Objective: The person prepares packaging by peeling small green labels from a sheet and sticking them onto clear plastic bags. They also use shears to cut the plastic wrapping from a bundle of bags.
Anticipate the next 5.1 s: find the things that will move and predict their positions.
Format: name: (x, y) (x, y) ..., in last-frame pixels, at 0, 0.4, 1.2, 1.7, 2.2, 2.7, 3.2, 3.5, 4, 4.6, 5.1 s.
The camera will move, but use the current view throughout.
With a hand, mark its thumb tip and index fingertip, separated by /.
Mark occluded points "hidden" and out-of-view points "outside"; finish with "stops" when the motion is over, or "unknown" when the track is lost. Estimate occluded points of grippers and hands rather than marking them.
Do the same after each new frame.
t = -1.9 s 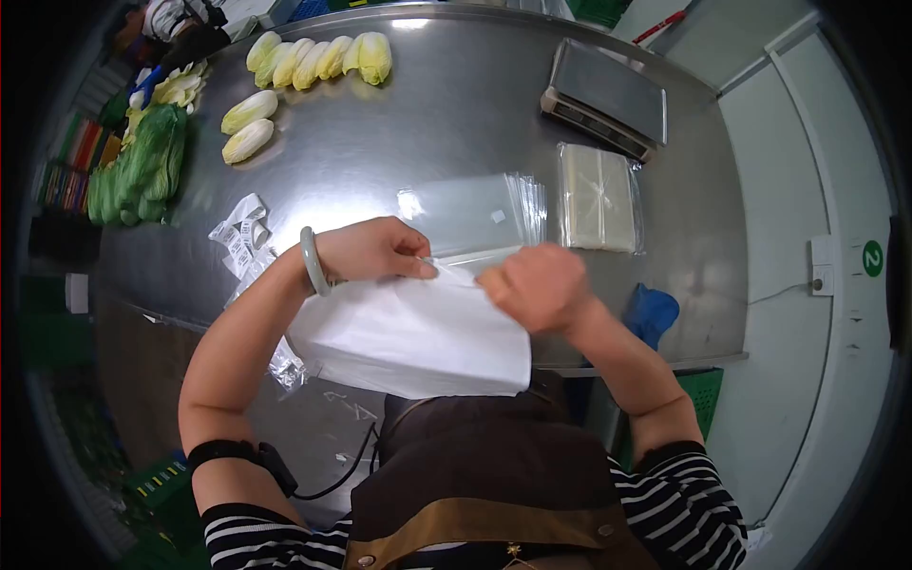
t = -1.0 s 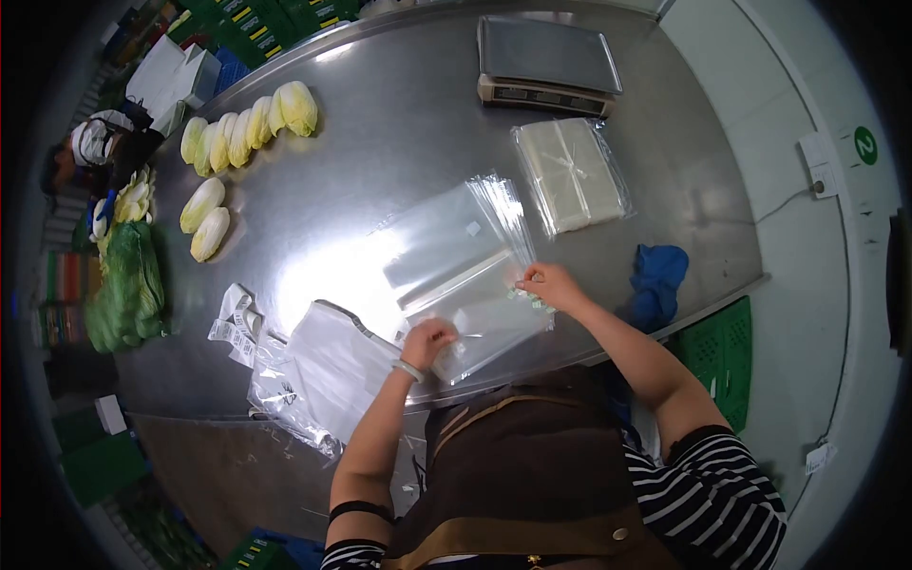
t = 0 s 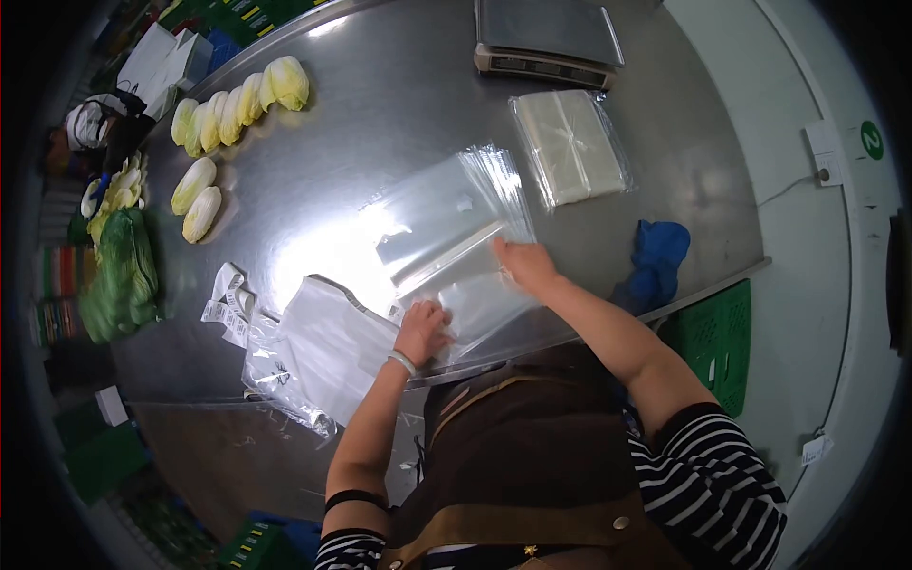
white-backed sheet of green labels: (336, 345) (333, 344) (336, 345) (343, 345) (344, 309) (385, 366) (439, 388) (462, 385) (443, 351) (397, 350) (408, 379)
napa cabbage: hidden hidden hidden hidden (256, 189) (256, 189) (363, 218) (375, 193) (264, 209) (286, 204) (286, 204)
left hand: (449, 337)/(444, 321) (366, 276)/(369, 280) (452, 328)/(446, 320) (320, 272)/(301, 276) (343, 318)/(316, 304) (317, 371)/(310, 352) (382, 250)/(336, 227) (390, 218)/(350, 193) (274, 211)/(262, 218) (351, 358)/(340, 316) (343, 375)/(335, 362)
right hand: (502, 263)/(506, 251) (502, 264)/(505, 256) (493, 263)/(494, 252) (475, 316)/(459, 288) (381, 331)/(384, 304) (413, 342)/(425, 326) (481, 374)/(492, 357) (509, 375)/(517, 360) (483, 335)/(491, 322) (442, 333)/(452, 319) (452, 362)/(463, 349)

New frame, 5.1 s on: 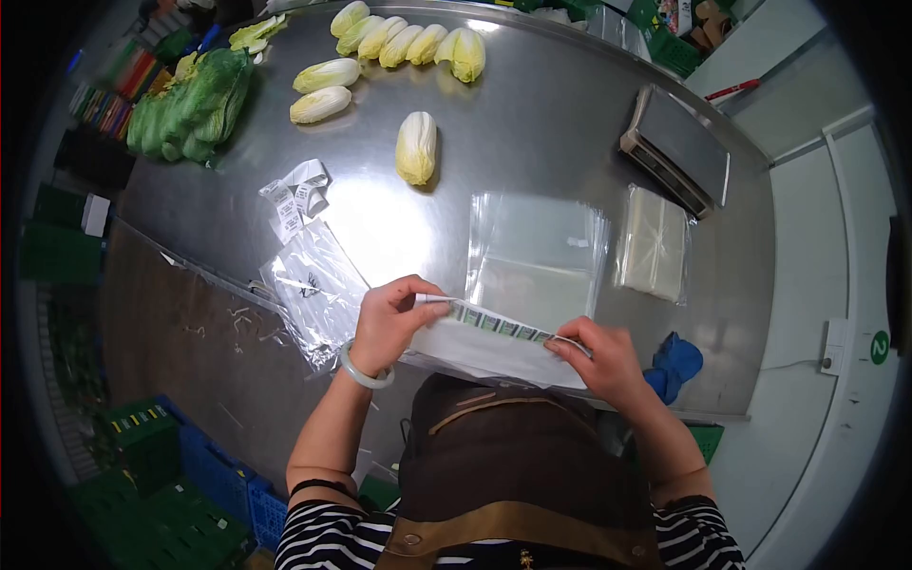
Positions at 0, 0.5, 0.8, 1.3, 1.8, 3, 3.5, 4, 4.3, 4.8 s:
white-backed sheet of green labels: (499, 345) (518, 356) (497, 353) (497, 358) (482, 348) (401, 320) (396, 301) stops
left hand: (445, 311)/(443, 297) (461, 306)/(458, 307) (451, 307)/(448, 303) (466, 304)/(458, 301) (461, 289)/(452, 292) (434, 265)/(433, 259) (491, 331)/(494, 318) (495, 333)/(492, 318) (493, 308)/(489, 300) (491, 319)/(497, 307)
right hand: (552, 347)/(564, 341) (573, 354)/(583, 353) (566, 366)/(573, 358) (529, 346)/(541, 317) (530, 331)/(530, 321) (549, 341)/(553, 340) (560, 344)/(562, 339) (563, 358)/(566, 357) (583, 334)/(584, 338) (581, 307)/(590, 307)

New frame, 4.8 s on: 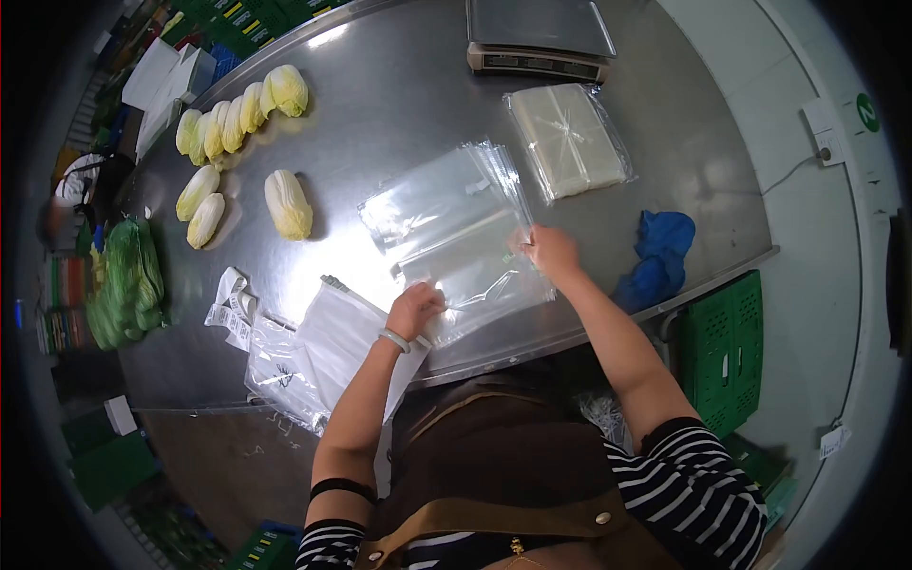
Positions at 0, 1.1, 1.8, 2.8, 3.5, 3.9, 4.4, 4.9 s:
white-backed sheet of green labels: (353, 348) (353, 348) (353, 348) (353, 348) (353, 348) (355, 348) (374, 346) (387, 360)
left hand: (440, 313)/(438, 299) (442, 307)/(437, 298) (415, 277)/(416, 279) (399, 258)/(390, 247) (402, 256)/(398, 247) (378, 316)/(378, 308) (348, 299)/(346, 300) (344, 330)/(329, 306)
right hand: (521, 248)/(531, 242) (507, 240)/(515, 226) (500, 232)/(508, 223) (468, 284)/(465, 269) (469, 308)/(462, 284) (468, 350)/(458, 339) (371, 303)/(376, 284) (352, 321)/(357, 308)

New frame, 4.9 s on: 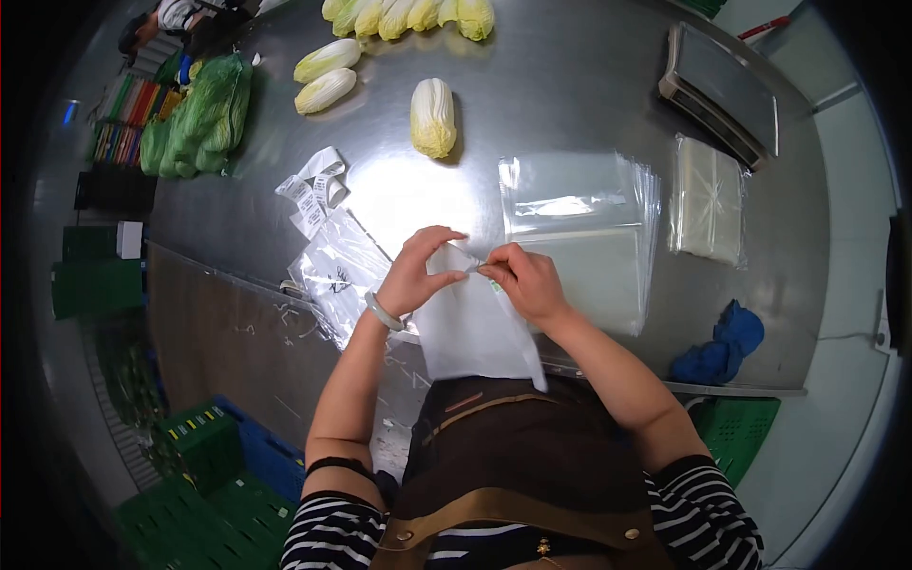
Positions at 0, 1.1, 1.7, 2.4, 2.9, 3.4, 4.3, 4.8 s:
white-backed sheet of green labels: (475, 321) (530, 427) (463, 382) (466, 292) (468, 240) hidden hidden hidden
bunch of small green labels: hidden (505, 376) (519, 386) (536, 367) (548, 353) (560, 351) (613, 314) (624, 274)
left hand: (463, 273)/(462, 242) (521, 465)/(520, 451) (459, 400)/(463, 401) (457, 259)/(454, 258) (477, 250)/(472, 249) (442, 300)/(432, 293) (446, 365)/(450, 372) (553, 304)/(555, 291)
right hand: (483, 269)/(496, 261) (508, 382)/(503, 366) (523, 391)/(516, 376) (570, 361)/(562, 347) (546, 350)/(539, 327) (564, 360)/(556, 341) (611, 306)/(614, 308) (626, 270)/(637, 270)

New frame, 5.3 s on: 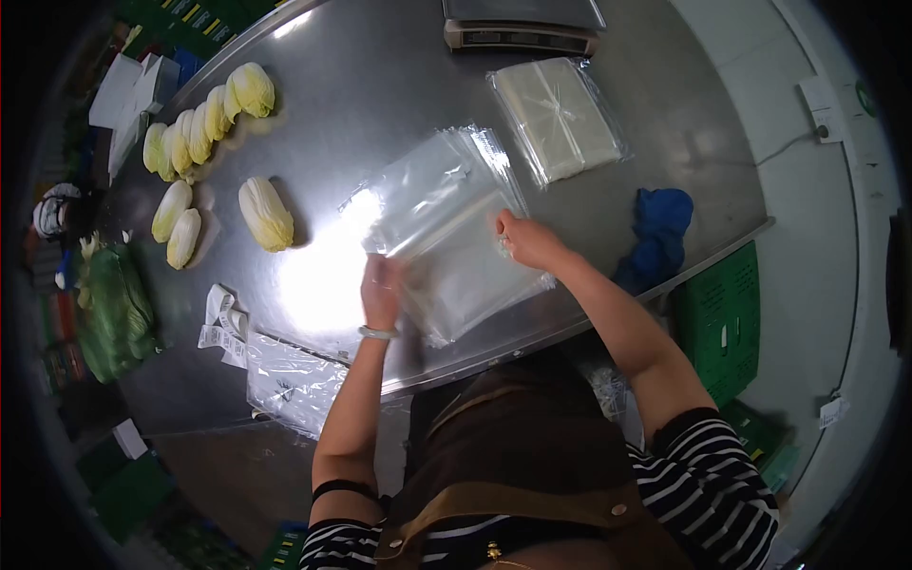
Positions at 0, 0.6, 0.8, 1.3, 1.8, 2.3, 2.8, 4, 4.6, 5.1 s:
plastic pack of label sheets: (296, 388) (296, 388) (296, 388) (296, 388) (296, 388) (296, 388) (281, 393) (279, 440) (276, 451) (276, 451)
bunch of small green labels: (504, 244) (507, 222) (534, 219) hidden hidden hidden hidden hidden hidden hidden
left hand: (399, 266)/(394, 265) (427, 278)/(428, 280) (430, 279)/(426, 283) (444, 303)/(439, 291) (299, 312)/(299, 304) (345, 434)/(326, 416) (297, 436)/(291, 434) (368, 457)/(360, 450) (361, 464)/(356, 458) (368, 455)/(361, 450)
right hand: (502, 239)/(504, 227) (507, 216)/(514, 207) (530, 213)/(537, 202) (515, 231)/(516, 213) (635, 272)/(643, 263) (500, 341)/(497, 329) (331, 420)/(324, 416) (368, 466)/(354, 457) (379, 445)/(373, 448) (353, 452)/(349, 451)

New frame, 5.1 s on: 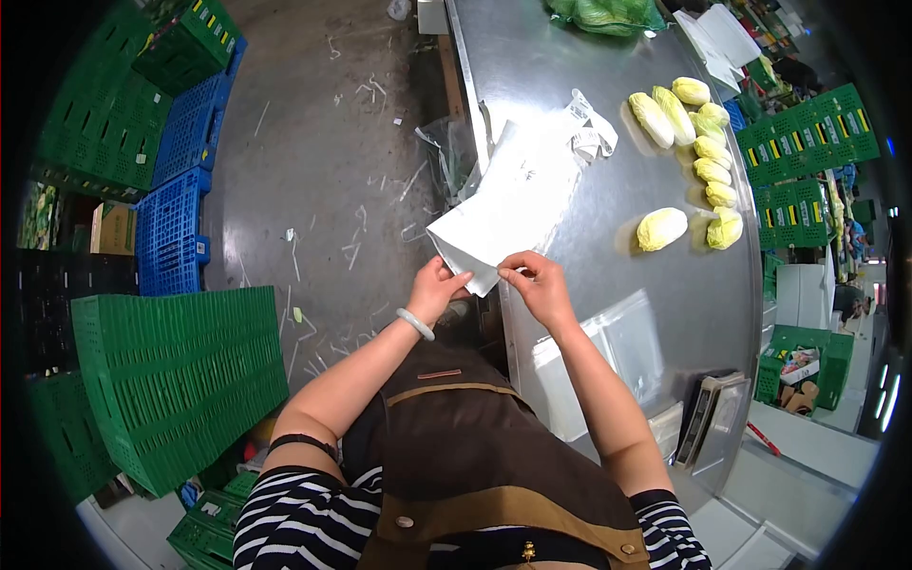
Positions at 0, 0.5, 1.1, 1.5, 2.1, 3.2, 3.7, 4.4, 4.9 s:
white-backed sheet of green labels: (484, 232) (479, 247) (501, 388) (602, 444) (626, 548) outside (640, 561) (634, 542) (662, 508)
plastic pack of label sheets: (527, 174) (527, 174) (525, 181) (535, 209) stops
left hand: (468, 272)/(463, 257) (455, 289)/(457, 284) (522, 207)/(520, 211) (530, 355)/(531, 347) (534, 503)/(535, 498) (662, 497)/(681, 473) (654, 543)/(672, 529) (662, 526)/(676, 529) (673, 497)/(677, 494)
right hand: (504, 274)/(505, 270) (486, 302)/(483, 297) (570, 446)/(577, 426) (595, 511)/(587, 505) outside outside outside (645, 529)/(650, 528) (653, 518)/(658, 515)

